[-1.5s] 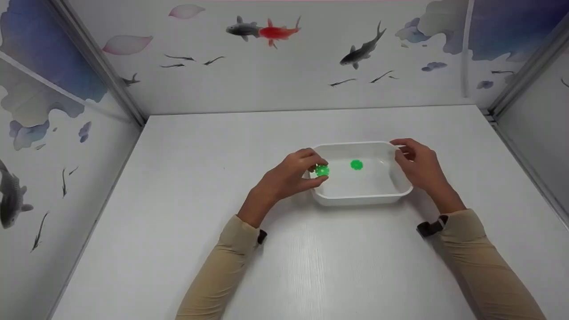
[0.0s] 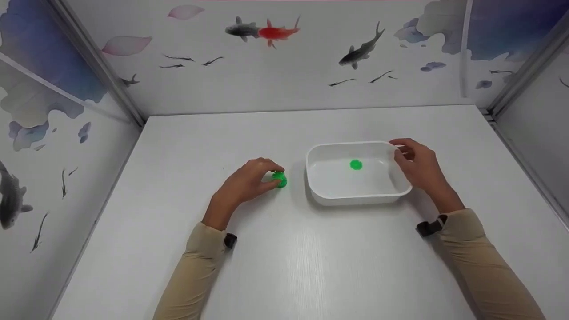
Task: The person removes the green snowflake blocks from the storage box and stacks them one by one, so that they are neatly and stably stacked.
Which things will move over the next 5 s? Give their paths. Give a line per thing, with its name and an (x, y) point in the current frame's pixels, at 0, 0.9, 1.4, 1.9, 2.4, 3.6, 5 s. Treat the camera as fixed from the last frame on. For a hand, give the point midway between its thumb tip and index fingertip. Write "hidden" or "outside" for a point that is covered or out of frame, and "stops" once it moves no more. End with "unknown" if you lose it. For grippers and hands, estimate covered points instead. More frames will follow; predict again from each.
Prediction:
left hand: (286, 179) (287, 183) (287, 183) (287, 183) (292, 177) (313, 162) (357, 161)

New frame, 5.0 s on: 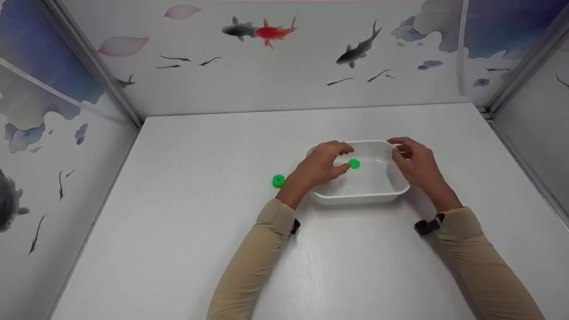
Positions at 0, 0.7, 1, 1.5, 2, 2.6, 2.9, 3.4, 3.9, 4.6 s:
green snowflake block: (354, 164) (354, 165) (353, 167) (354, 167) (354, 168) (344, 164) (329, 164) (301, 165) (279, 174) (279, 180)
left hand: (355, 160) (362, 167) (361, 168) (359, 168) (360, 171) (352, 166) (337, 166) (310, 167) (290, 177) (288, 184)

